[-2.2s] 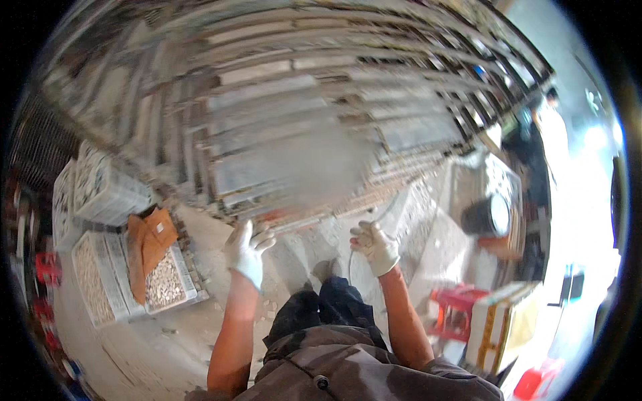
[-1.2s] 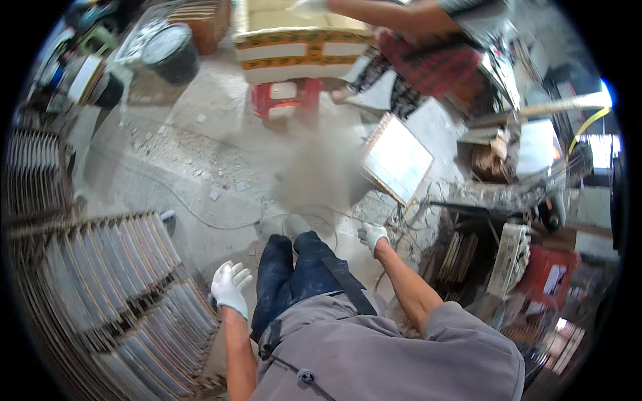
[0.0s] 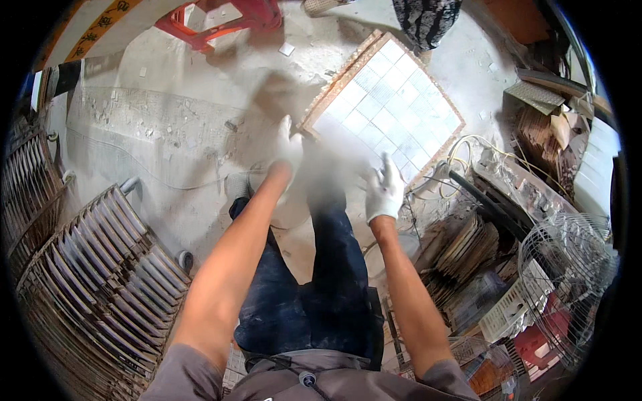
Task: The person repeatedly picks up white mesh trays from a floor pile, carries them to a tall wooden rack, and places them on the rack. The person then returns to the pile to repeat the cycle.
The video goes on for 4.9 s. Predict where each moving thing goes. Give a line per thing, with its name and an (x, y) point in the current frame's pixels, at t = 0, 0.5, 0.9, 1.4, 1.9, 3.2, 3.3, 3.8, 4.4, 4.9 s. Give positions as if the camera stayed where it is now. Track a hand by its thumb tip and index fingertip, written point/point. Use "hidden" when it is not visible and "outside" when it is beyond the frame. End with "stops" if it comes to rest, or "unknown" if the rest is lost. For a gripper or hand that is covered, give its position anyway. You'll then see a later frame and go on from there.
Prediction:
white mesh-covered tile tray: (386, 113) (390, 116) (396, 115) (392, 136) (389, 137) (371, 196) (344, 213) (151, 255) (106, 314) (121, 338)
left hand: (298, 134)/(290, 116) (309, 123)/(315, 126) (309, 126)/(315, 134) (305, 122)/(308, 125) (303, 151)/(302, 157) (274, 228)/(288, 232) (249, 255)/(268, 256) (166, 317)/(179, 304) (156, 358)/(155, 344) (168, 373)/(168, 361)
right hand: (377, 171)/(383, 157) (317, 133)/(318, 128) (311, 127)/(311, 124) (309, 165)/(311, 165) (419, 201)/(426, 199) (450, 237)/(434, 226) (434, 245)/(419, 233) (166, 248)/(177, 253) (58, 280)/(69, 283) (77, 303)/(86, 300)

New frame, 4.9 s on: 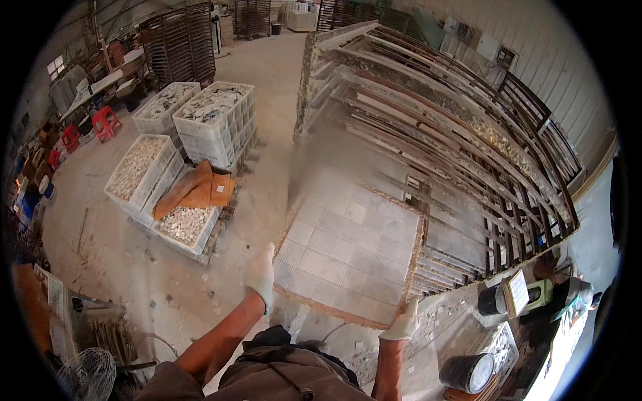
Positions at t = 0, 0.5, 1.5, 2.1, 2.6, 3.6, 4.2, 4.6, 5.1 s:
white mesh-covered tile tray: (349, 253) (356, 230) (352, 198) (362, 186) (357, 187) (374, 186) stops
left hand: (266, 249)/(272, 253) (288, 220)/(288, 230) (291, 180)/(282, 183) (293, 199)/(302, 202) (292, 191)/(295, 195) (309, 191)/(313, 194) (303, 237)/(301, 247) (307, 291)/(299, 295) (326, 362)/(316, 357)
right hand: (417, 300)/(404, 295) (425, 274)/(409, 267) (418, 235)/(411, 233) (410, 230)/(411, 228) (418, 216)/(414, 215) (379, 233)/(387, 224) (342, 344)/(335, 342) outside outside

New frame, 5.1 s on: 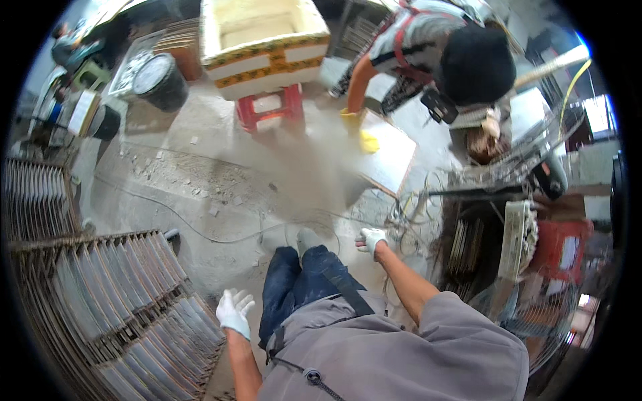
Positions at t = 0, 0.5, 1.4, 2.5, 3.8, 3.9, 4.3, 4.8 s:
white mesh-covered tile tray: (386, 153) (386, 153) (386, 153) (386, 153) (366, 146) stops
left hand: (223, 291)/(233, 290) (261, 230)/(265, 234) (324, 192)/(311, 182) (329, 184)/(319, 173) (338, 179)/(341, 178) (338, 181)/(340, 179) (337, 182)/(338, 179) (333, 186)/(337, 187)
right hand: (361, 230)/(358, 231) (387, 279)/(385, 281) (402, 199)/(399, 204) (404, 193)/(407, 192) (341, 175)/(335, 174) (340, 176)/(335, 175) (340, 178)/(336, 175) (338, 186)/(333, 184)

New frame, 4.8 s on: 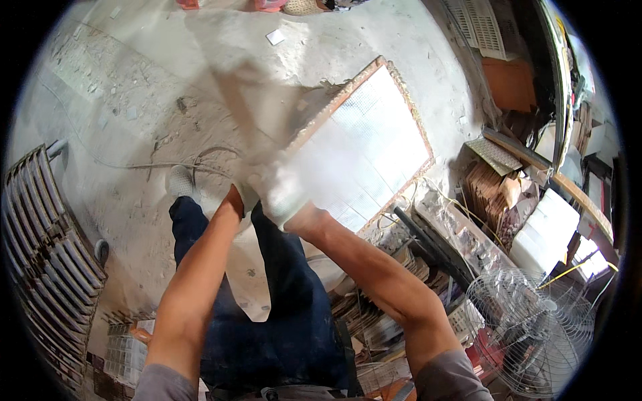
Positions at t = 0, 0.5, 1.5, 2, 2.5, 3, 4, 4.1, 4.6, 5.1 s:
white mesh-covered tile tray: (356, 150) (356, 171) (361, 180) (322, 236) (62, 266) hidden hidden hidden hidden hidden
left hand: (266, 162)/(271, 166) (271, 154)/(278, 156) (275, 185)/(280, 190) (216, 253)/(233, 256) (76, 308)/(95, 296) unknown
right hand: (264, 188)/(256, 180) (260, 224)/(263, 222) (409, 222)/(394, 219) (390, 216)/(368, 211) (104, 219)/(103, 209) unknown

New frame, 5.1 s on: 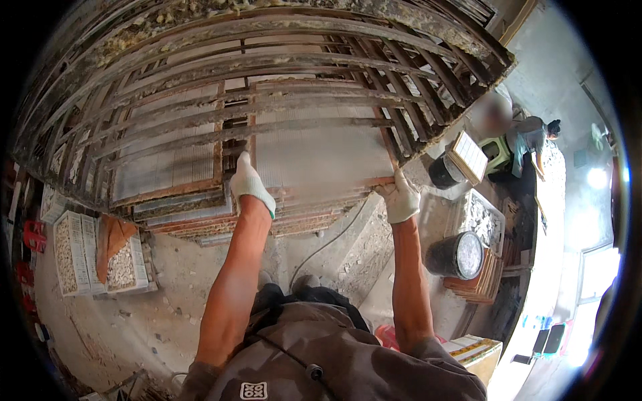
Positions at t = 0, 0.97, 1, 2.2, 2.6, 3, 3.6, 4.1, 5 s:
white mesh-covered tile tray: (319, 138) (319, 133) (319, 133) (321, 121) stops
left hand: (244, 152)/(253, 164) (241, 167)/(247, 168) (240, 165)/(246, 166) (274, 271)/(274, 282) (312, 309)/(305, 311) (308, 358)/(302, 355) (314, 378)/(312, 374) outside (281, 391)/(271, 388)
right hand: (399, 175)/(392, 168) (387, 161)/(376, 161) (386, 160)/(376, 160) outside/(266, 396) (221, 385)/(219, 382) outside outside outside outside

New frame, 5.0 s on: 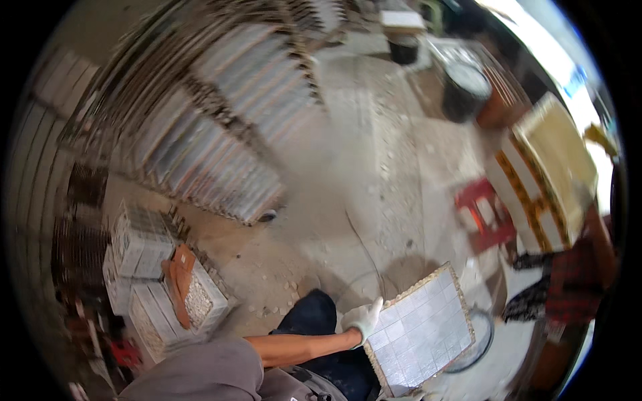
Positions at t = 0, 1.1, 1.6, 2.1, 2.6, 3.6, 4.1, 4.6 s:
white mesh-covered tile tray: (419, 331) (181, 152) (164, 148) (164, 143) (161, 140) (159, 129) (153, 131) (154, 127)
left hand: (381, 301)/(374, 312) (159, 215)/(175, 215) (145, 208)/(161, 209) (144, 198)/(159, 199) (144, 195)/(158, 200) (132, 182)/(146, 195) (144, 181)/(159, 180) (149, 175)/(159, 174)
right hand: (432, 361)/(428, 348) (280, 108)/(277, 121) (247, 105)/(244, 117) (242, 98)/(242, 105) (232, 93)/(234, 101) (219, 85)/(220, 96) (208, 89)/(207, 93) (202, 88)/(202, 97)

